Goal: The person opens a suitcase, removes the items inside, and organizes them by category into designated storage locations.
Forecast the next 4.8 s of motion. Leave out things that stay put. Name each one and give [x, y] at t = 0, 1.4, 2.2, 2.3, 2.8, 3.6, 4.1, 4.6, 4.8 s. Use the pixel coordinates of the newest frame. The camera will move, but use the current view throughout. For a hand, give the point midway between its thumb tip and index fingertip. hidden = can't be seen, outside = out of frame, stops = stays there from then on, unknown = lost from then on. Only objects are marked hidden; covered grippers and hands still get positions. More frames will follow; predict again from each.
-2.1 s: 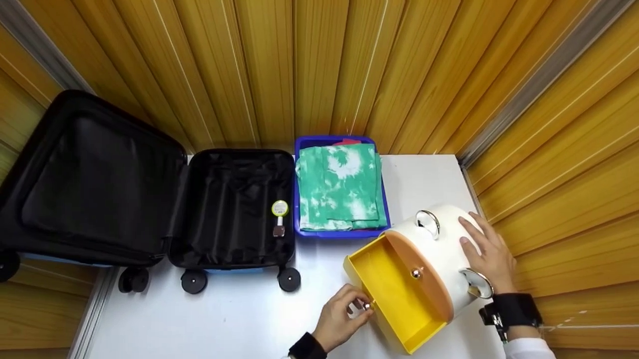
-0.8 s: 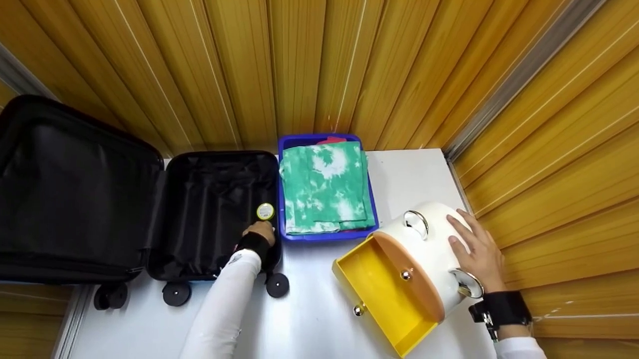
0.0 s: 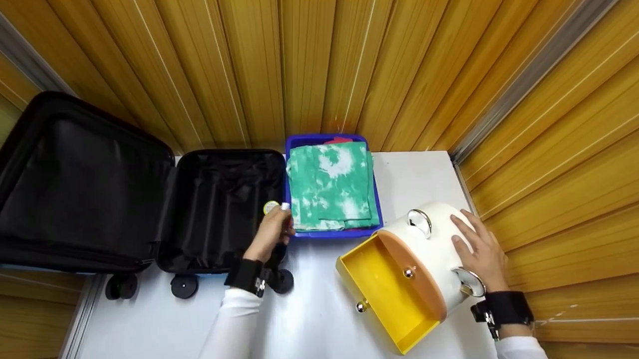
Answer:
nail polish bottle with white cap: [286, 210] hidden [382, 286] [382, 286] [382, 286] [382, 286] hidden hidden hidden
yellow drawer with silver knob: [387, 292] [387, 292] [387, 292] [387, 292] [387, 294] [396, 285] [400, 280] stops
left hand: [297, 218] [385, 295] [359, 289] [353, 295] [369, 311] [387, 296] [401, 285] [403, 285] [396, 285]

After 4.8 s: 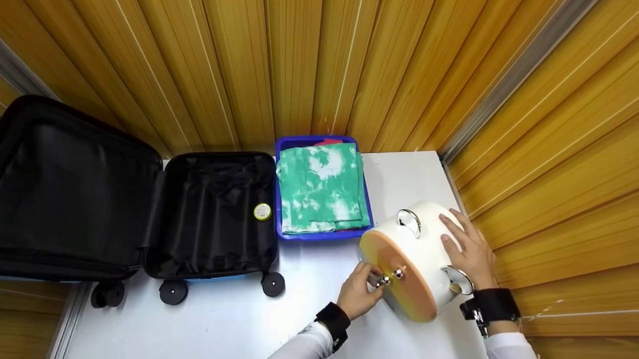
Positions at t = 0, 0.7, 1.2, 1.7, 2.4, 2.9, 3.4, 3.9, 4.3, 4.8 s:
small round yellow tin: [262, 211] [262, 211] [262, 211] [262, 211] [262, 211] [262, 211] [262, 211] [268, 209] [263, 210] [266, 195]
grey-green drawer with silver knob: hidden [385, 284] [382, 289] [372, 297] [369, 301] [366, 294] stops
left hand: [388, 285] [382, 289] [374, 297] [356, 311] [350, 313] [314, 263] [272, 213] [275, 215] [271, 213] [282, 197]

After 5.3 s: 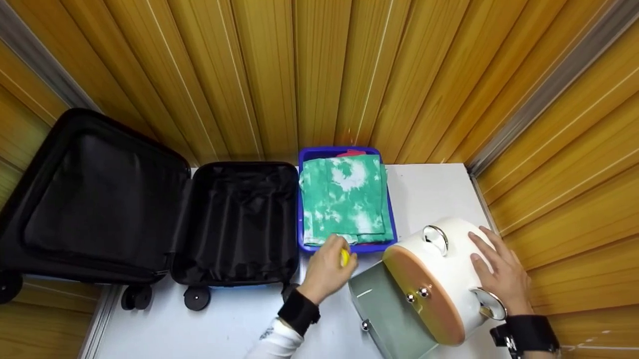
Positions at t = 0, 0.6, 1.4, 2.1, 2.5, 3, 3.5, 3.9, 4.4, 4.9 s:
small round yellow tin: [344, 257] hidden hidden [387, 302] [387, 302] [387, 302] [387, 302] [387, 302] hidden hidden
grey-green drawer with silver knob: [389, 313] [389, 313] [389, 313] [389, 313] [389, 313] [390, 314] [393, 311] [400, 306] [408, 299] [401, 294]
left hand: [355, 259] [397, 313] [394, 314] [378, 279] [357, 312] [370, 333] [378, 328] [392, 319] [406, 308] [399, 307]

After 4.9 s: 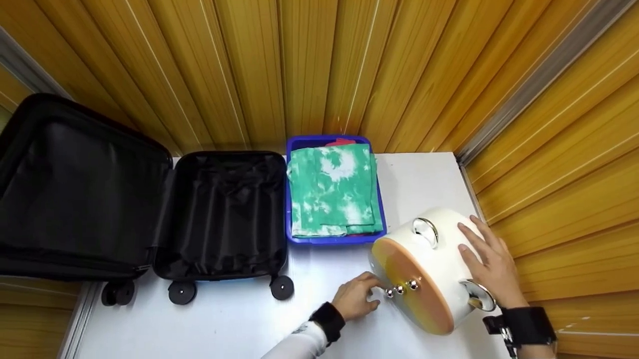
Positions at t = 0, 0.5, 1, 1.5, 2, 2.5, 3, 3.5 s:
white rounded drawer organizer: [434, 269] [434, 269] [440, 265] [442, 260] [442, 237] [441, 214] [432, 187] hidden
left hand: [387, 297] [329, 277] [270, 290] [262, 301] [262, 297] [273, 278] [281, 276] unknown
right hand: [467, 239] [479, 255] [414, 277] [421, 269] [437, 244] [436, 217] [430, 192] unknown

